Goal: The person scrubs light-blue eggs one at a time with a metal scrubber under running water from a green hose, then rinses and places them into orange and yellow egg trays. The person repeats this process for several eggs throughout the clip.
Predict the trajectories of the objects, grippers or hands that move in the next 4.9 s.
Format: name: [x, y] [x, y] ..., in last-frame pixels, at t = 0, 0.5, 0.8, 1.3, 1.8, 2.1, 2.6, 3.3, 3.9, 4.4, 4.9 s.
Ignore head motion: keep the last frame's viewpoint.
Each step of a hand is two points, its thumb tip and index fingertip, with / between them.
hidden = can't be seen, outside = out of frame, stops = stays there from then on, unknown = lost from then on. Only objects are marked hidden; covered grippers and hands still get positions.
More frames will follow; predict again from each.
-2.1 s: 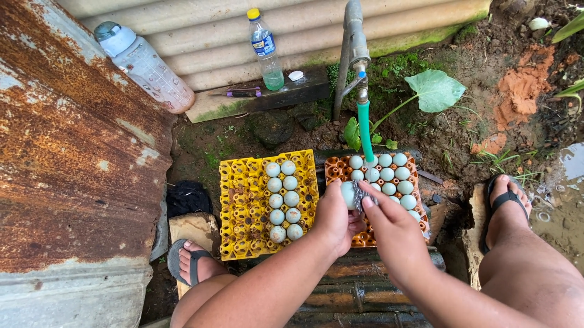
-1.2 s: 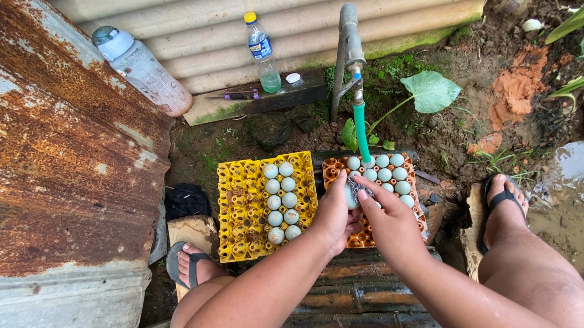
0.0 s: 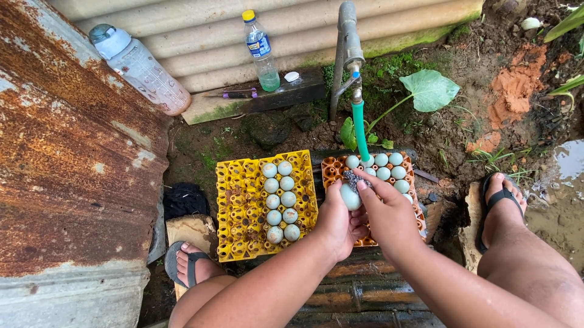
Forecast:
light-blue egg: [350, 196] [344, 188] [343, 190] [350, 193] [355, 198] [356, 200] [347, 189] [343, 187] [346, 190] [349, 192] [352, 194]
metal wire scrubber: [355, 179] [355, 190] [354, 193] [358, 186] [354, 180] [355, 185] [358, 193] [353, 194] [355, 192] [353, 183] [357, 185]
left hand: [339, 181]/[362, 201] [334, 169]/[358, 185] [334, 172]/[354, 189] [339, 176]/[358, 192] [346, 181]/[365, 196] [346, 184]/[363, 198] [337, 170]/[351, 183] [338, 169]/[355, 185] [340, 170]/[356, 185] [340, 172]/[357, 187] [342, 176]/[360, 194]
right hand: [366, 184]/[359, 170] [362, 194]/[353, 177] [362, 194]/[352, 178] [364, 195]/[354, 179] [364, 187]/[354, 176] [365, 190]/[356, 177] [366, 197]/[359, 180] [363, 194]/[355, 178] [363, 198]/[355, 180] [360, 189]/[350, 176] [362, 192]/[355, 175]

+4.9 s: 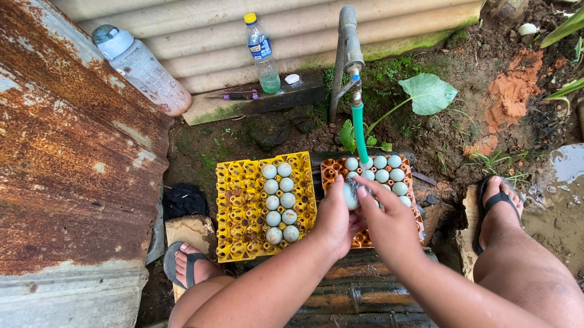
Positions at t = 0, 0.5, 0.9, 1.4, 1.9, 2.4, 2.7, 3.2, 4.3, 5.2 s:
left hand: [341, 177]/[358, 195] [335, 175]/[355, 189] [337, 167]/[362, 181] [332, 171]/[355, 195] [337, 172]/[360, 196] [338, 170]/[359, 195] [334, 168]/[353, 184] [337, 171]/[352, 190] [339, 174]/[362, 197] [345, 177]/[363, 201]

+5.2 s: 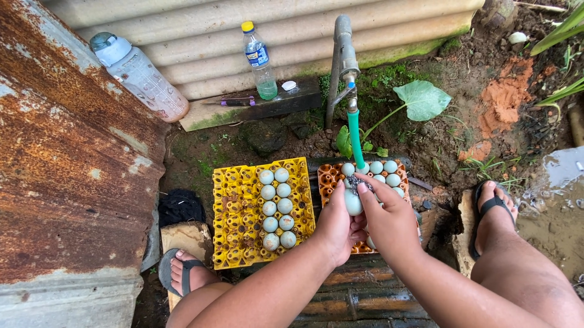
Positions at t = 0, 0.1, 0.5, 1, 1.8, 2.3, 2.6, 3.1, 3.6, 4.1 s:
light-blue egg: [352, 201] [350, 198] [345, 193] [351, 197] [347, 194] [349, 196] [352, 196] [343, 192] [350, 195] [353, 196]
metal wire scrubber: [355, 183] [356, 187] [354, 194] [356, 183] [355, 192] [358, 189] [358, 182] [354, 196] [357, 187] [357, 182]
left hand: [342, 182]/[360, 205] [339, 179]/[362, 198] [331, 174]/[350, 188] [339, 174]/[357, 203] [333, 175]/[362, 190] [338, 175]/[361, 193] [344, 175]/[365, 198] [335, 177]/[352, 185] [343, 176]/[361, 194] [342, 177]/[360, 196]
right hand: [361, 188]/[355, 174] [360, 196]/[354, 181] [358, 199]/[351, 185] [361, 188]/[355, 175] [357, 201]/[353, 182] [361, 199]/[355, 182] [362, 190]/[355, 174] [356, 210]/[351, 190] [363, 192]/[356, 177] [365, 192]/[358, 175]

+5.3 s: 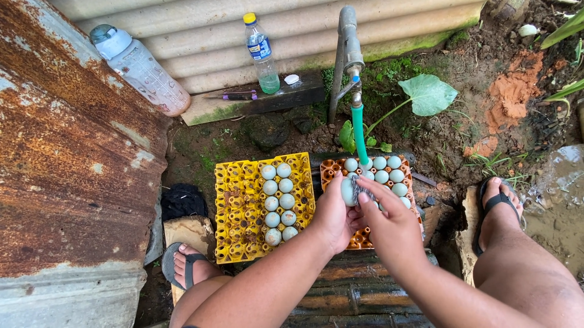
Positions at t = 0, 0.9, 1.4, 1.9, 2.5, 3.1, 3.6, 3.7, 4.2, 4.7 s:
metal wire scrubber: [358, 190] [359, 193] [363, 176] [361, 184] [362, 187] [359, 192] [360, 177] [360, 191] [366, 176] [363, 191]
left hand: [340, 170]/[363, 191] [337, 170]/[360, 179] [347, 174]/[362, 190] [347, 174]/[365, 187] [344, 171]/[355, 184] [338, 167]/[352, 185] [347, 171]/[361, 198] [343, 171]/[361, 191] [348, 166]/[366, 185] [344, 169]/[358, 183]
right hand: [364, 192]/[356, 176] [363, 201]/[355, 187] [370, 182]/[360, 169] [367, 192]/[360, 173] [366, 192]/[358, 178] [363, 202]/[360, 181] [367, 182]/[359, 169] [364, 201]/[360, 180] [371, 182]/[365, 166] [365, 201]/[361, 182]

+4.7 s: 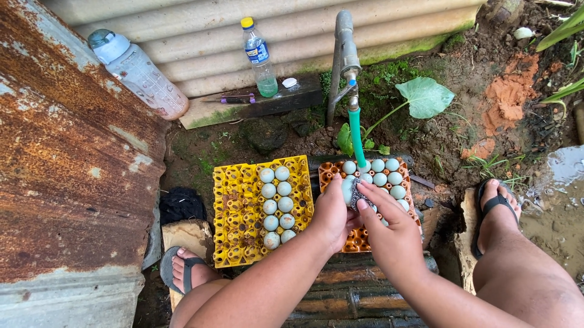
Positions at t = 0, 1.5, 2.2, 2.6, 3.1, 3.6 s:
metal wire scrubber: [359, 194] [356, 193] [358, 191] [357, 179] [358, 194] [361, 176]
left hand: [340, 172]/[354, 186] [336, 178]/[356, 189] [343, 172]/[361, 190] [345, 177]/[365, 192] [336, 177]/[354, 187] [347, 175]/[369, 190]
right hand: [361, 204]/[357, 185] [359, 205]/[358, 184] [364, 194]/[357, 180] [361, 183]/[357, 170] [360, 204]/[356, 188] [373, 181]/[366, 171]

